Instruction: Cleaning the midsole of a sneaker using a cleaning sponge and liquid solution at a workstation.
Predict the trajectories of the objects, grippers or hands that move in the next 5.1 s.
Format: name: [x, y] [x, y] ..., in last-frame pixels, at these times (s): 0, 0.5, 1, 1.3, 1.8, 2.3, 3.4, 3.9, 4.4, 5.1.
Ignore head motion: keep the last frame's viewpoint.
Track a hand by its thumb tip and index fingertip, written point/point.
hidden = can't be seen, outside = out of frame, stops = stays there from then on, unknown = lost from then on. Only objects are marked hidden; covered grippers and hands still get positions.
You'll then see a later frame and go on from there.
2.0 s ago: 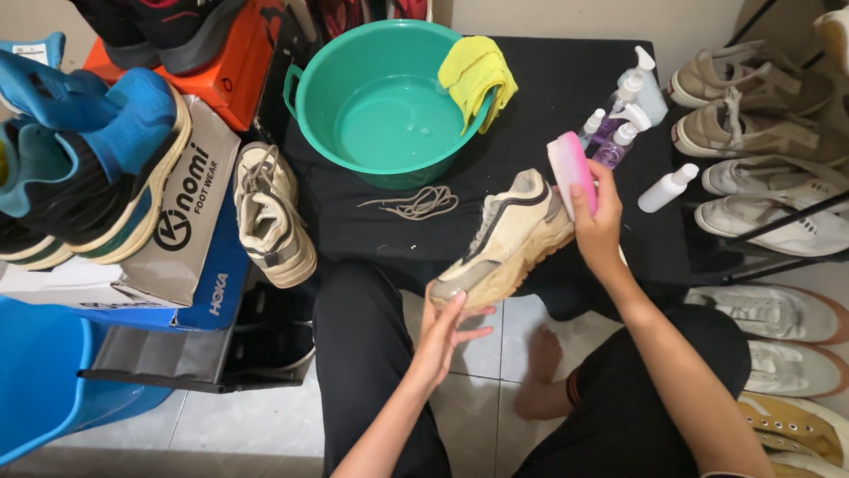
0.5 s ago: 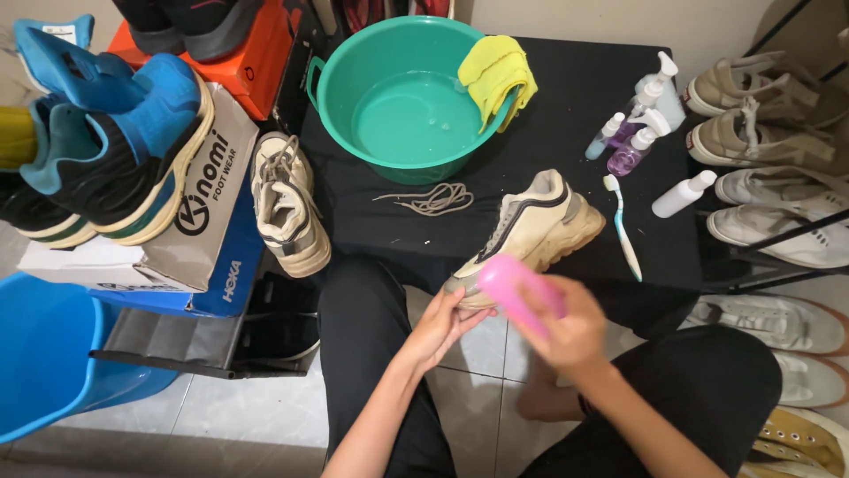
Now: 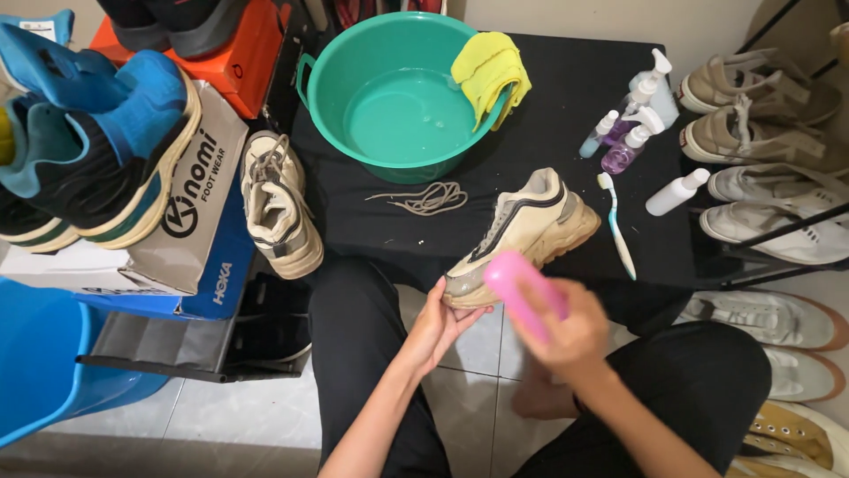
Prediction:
pink scrub brush: [524, 292] [496, 303] [493, 305] [486, 308] [506, 302] [529, 291] [553, 276] [599, 245] stops
left hand: [445, 277]/[477, 271] [434, 270]/[477, 263] [447, 277]/[465, 269] [449, 279]/[464, 268] [447, 274]/[463, 265] [451, 275]/[466, 264] [462, 277]/[462, 265] [486, 286]/[456, 259] [486, 285]/[466, 264] [494, 287]/[463, 260]
right hand: [517, 312]/[547, 286] [491, 318]/[485, 302] [479, 333]/[481, 303] [479, 330]/[479, 305] [488, 327]/[494, 299] [515, 317]/[527, 284] [543, 303]/[559, 283] [627, 248]/[614, 233] [619, 246]/[612, 231] [615, 248]/[603, 234]

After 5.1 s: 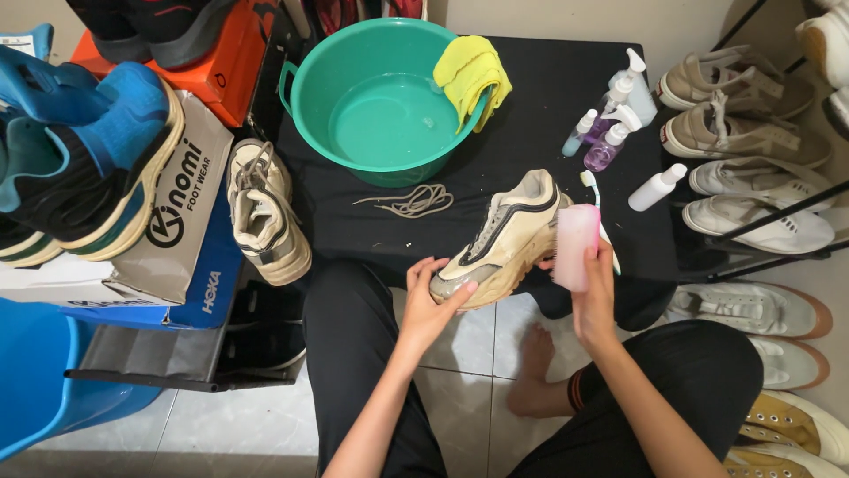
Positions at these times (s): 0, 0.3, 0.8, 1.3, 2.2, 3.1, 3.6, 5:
cream and grey sneaker: [507, 239] [506, 239] [506, 240] [505, 245] [489, 233] [503, 208] stops
pink scrub brush: [576, 246] [575, 247] [571, 251] [552, 248] [418, 106] [476, 237] [494, 225] [473, 230]
left hand: [479, 289]/[448, 263] [478, 285]/[436, 246] [459, 282]/[430, 249] [476, 294]/[442, 248] [450, 265]/[443, 250] [442, 258]/[425, 247] [442, 257]/[422, 243] [439, 262]/[434, 246]
right hand: [595, 247]/[584, 233] [594, 248]/[583, 234] [568, 260]/[595, 230] [542, 270]/[579, 224] [417, 115]/[416, 86] [486, 258]/[467, 238] [502, 246]/[485, 227] [490, 249]/[462, 234]

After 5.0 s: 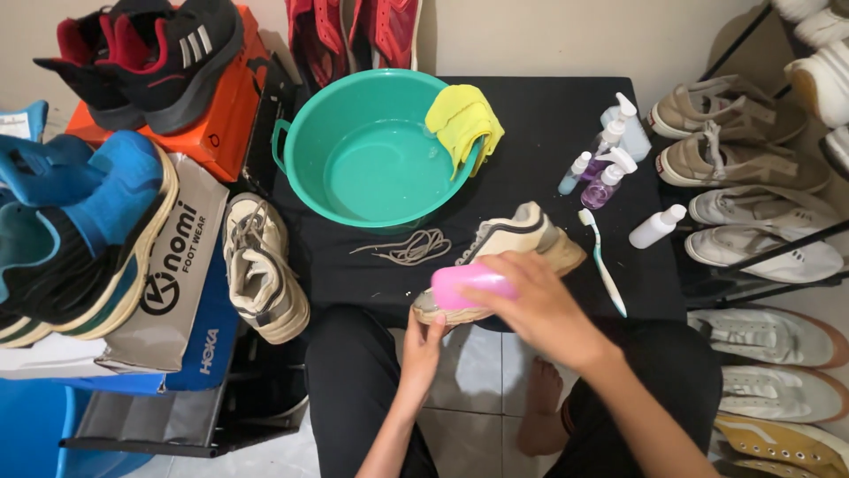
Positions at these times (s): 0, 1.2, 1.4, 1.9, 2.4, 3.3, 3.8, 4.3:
cream and grey sneaker: [501, 247] [499, 267] [498, 269] [500, 272] [483, 279] [490, 275] [495, 274] [484, 282]
pink scrub brush: [471, 285] [560, 240] [557, 243] [560, 246] [493, 226] [409, 150] [537, 233] [519, 263]
left hand: [439, 313]/[433, 293] [446, 295]/[432, 290] [449, 294]/[423, 279] [455, 291]/[407, 272] [439, 296]/[426, 282] stops
right hand: [490, 304]/[460, 291] [574, 249]/[577, 216] [570, 254]/[574, 219] [570, 256]/[573, 223] [493, 251]/[506, 213] [413, 160]/[422, 134] [544, 255]/[549, 221] [520, 286]/[516, 258]

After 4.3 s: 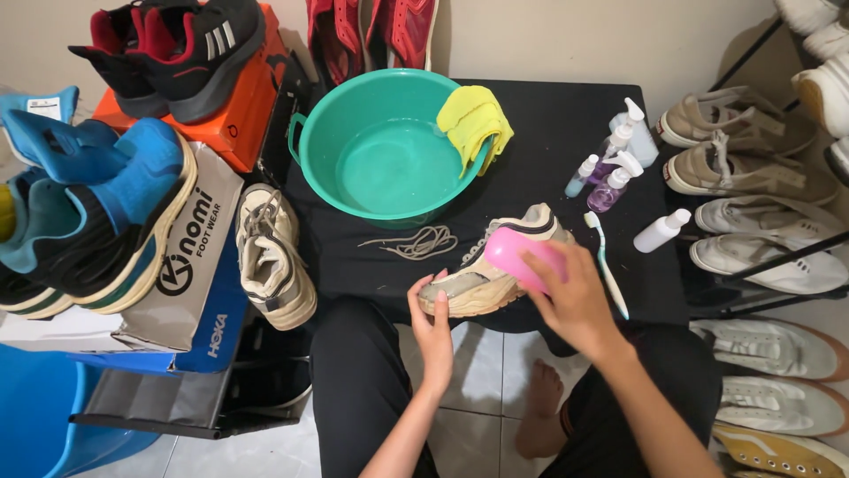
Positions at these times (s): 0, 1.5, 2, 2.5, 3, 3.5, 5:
cream and grey sneaker: [488, 276] [497, 267] stops
pink scrub brush: [523, 258] [555, 257] [536, 267] [558, 257] [561, 267] [540, 281] [566, 250]
right hand: [523, 281]/[520, 253] [550, 282]/[560, 251] [533, 292]/[536, 264] [554, 283]/[565, 256] [551, 290]/[561, 257] [529, 303]/[536, 267] [555, 273]/[569, 242]

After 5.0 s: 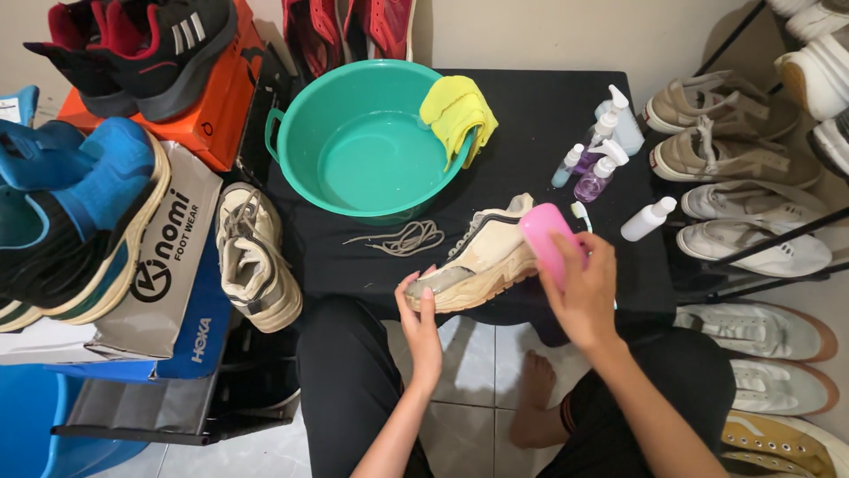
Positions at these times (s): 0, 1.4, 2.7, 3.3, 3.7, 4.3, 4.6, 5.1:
pink scrub brush: [552, 243] [522, 259] [593, 229] [579, 238] [581, 239] [525, 260] [515, 259] [523, 254]
right hand: [542, 266]/[555, 235] [515, 280]/[524, 255] [567, 246]/[623, 213] [558, 258]/[599, 227] [556, 260]/[599, 226] [522, 279]/[529, 245] [512, 279]/[511, 246] [519, 274]/[519, 244]

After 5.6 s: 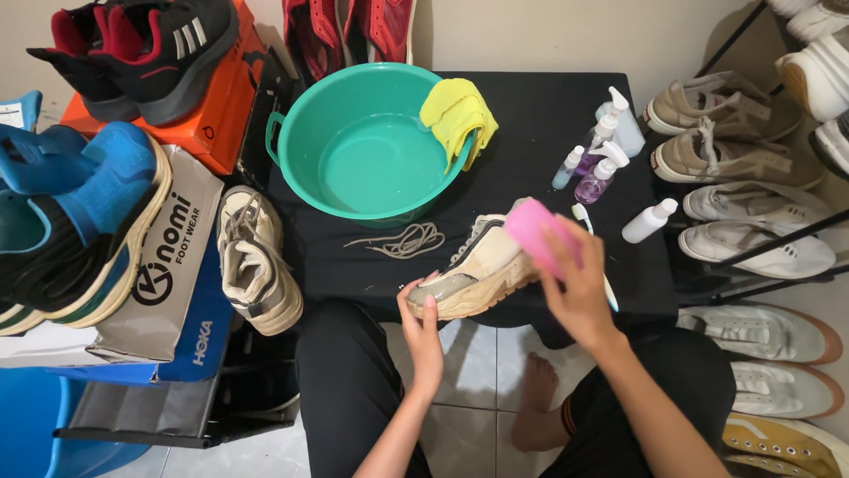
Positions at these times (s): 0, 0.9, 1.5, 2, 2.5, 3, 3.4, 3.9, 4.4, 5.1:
pink scrub brush: [541, 236] [531, 269] [516, 283] [526, 276] [544, 263] [560, 246] [549, 241] [540, 250] [533, 248] [560, 237]
right hand: [541, 260]/[541, 229] [526, 290]/[525, 261] [513, 308]/[510, 280] [521, 298]/[530, 266] [538, 284]/[545, 254] [555, 270]/[560, 239] [544, 264]/[550, 232] [537, 272]/[536, 244] [530, 269]/[530, 241] [556, 260]/[565, 228]

